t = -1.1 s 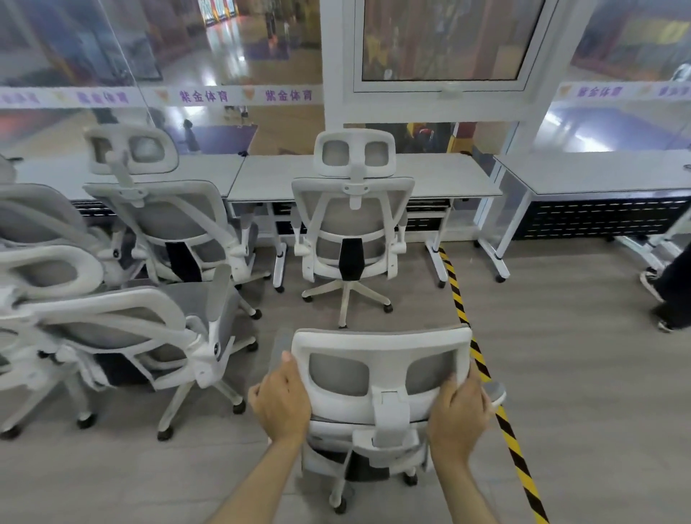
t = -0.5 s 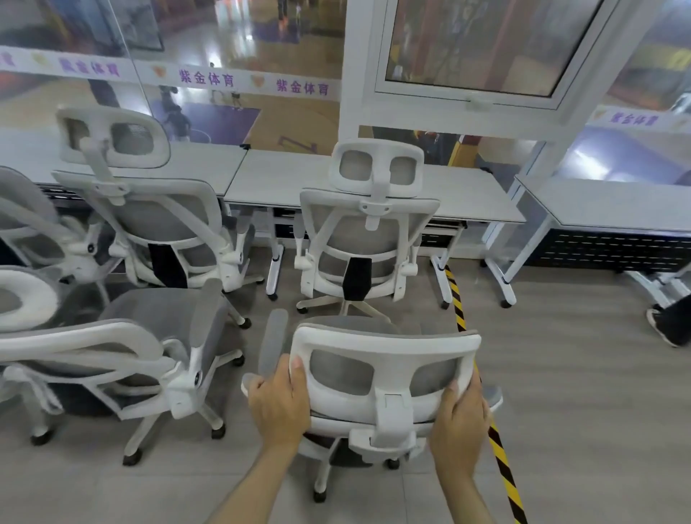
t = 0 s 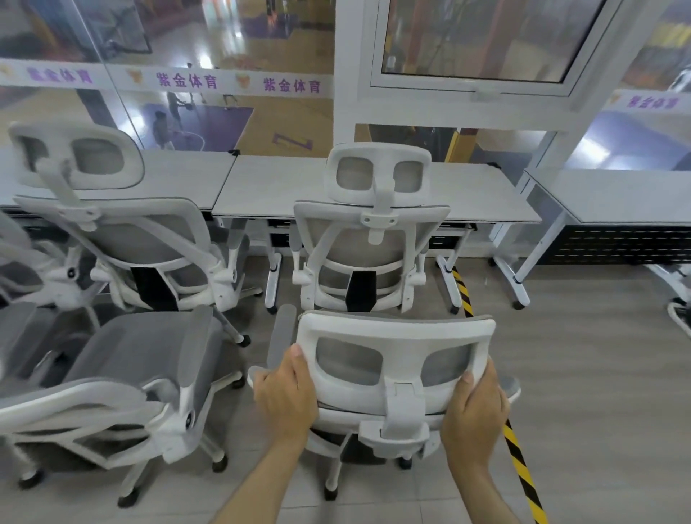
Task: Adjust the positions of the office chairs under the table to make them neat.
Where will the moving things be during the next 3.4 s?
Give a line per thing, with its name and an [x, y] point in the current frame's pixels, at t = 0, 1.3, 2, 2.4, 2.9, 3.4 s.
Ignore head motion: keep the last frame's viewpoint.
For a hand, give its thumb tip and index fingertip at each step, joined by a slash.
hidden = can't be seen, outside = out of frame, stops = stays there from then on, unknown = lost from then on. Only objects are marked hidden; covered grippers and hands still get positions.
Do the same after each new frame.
white office chair with grey mesh and headrest: [385, 398] [410, 424] [412, 382] [413, 394] [395, 430] [366, 459]
left hand: [292, 350]/[303, 382] [316, 366]/[324, 395] [319, 338]/[330, 372] [319, 350]/[330, 381] [318, 370]/[323, 395] [284, 437]/[295, 428]
right hand: [474, 375]/[480, 356] [501, 394]/[503, 372] [495, 361]/[496, 343] [496, 370]/[500, 349] [494, 408]/[497, 390] [438, 486]/[426, 475]

